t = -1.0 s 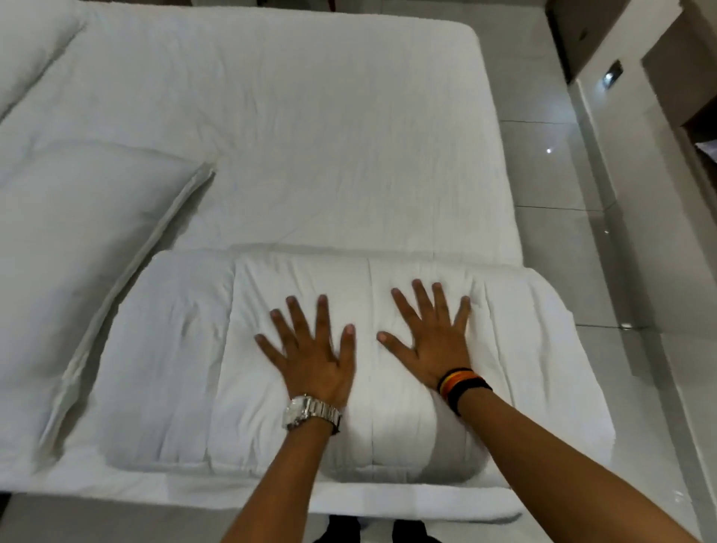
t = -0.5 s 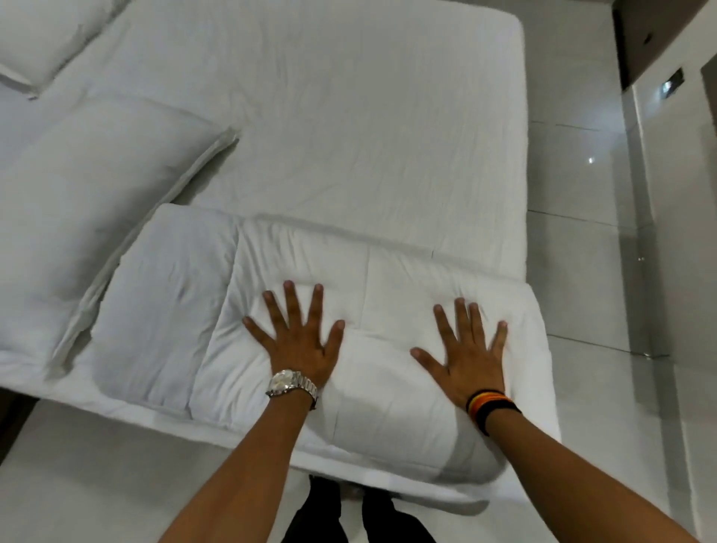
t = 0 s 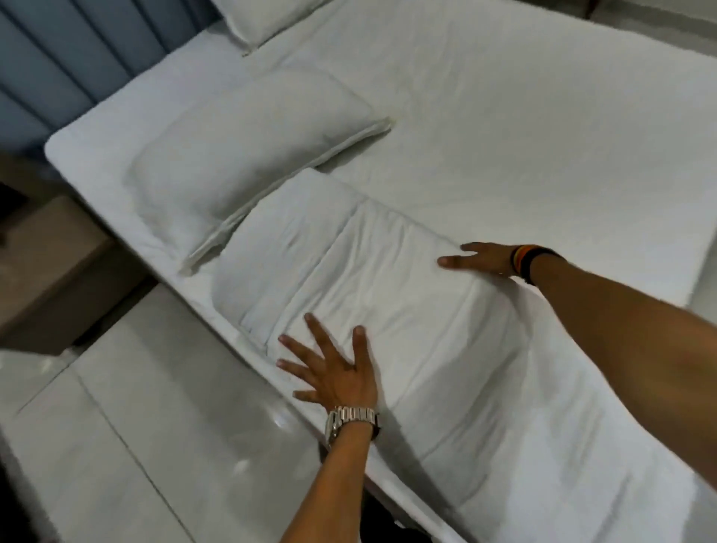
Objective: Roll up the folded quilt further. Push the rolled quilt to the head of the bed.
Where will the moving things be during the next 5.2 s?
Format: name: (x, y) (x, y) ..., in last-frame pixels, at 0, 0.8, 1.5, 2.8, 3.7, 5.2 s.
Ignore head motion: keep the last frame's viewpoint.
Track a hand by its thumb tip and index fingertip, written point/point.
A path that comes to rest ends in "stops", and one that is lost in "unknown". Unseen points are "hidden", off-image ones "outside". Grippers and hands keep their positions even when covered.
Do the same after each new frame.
white folded quilt: (414, 353) (350, 306) outside outside outside outside
white pillow: (252, 151) (252, 151) (252, 151) (252, 151) (252, 151) outside
left hand: (361, 329)/(309, 318) (353, 333)/(297, 340) (45, 68)/(62, 79) (78, 38)/(82, 25) (101, 64)/(108, 53) outside
right hand: (440, 260)/(462, 246) (410, 256)/(420, 263) (180, 30)/(229, 29) (116, 16)/(149, 19) (136, 50)/(161, 38) outside

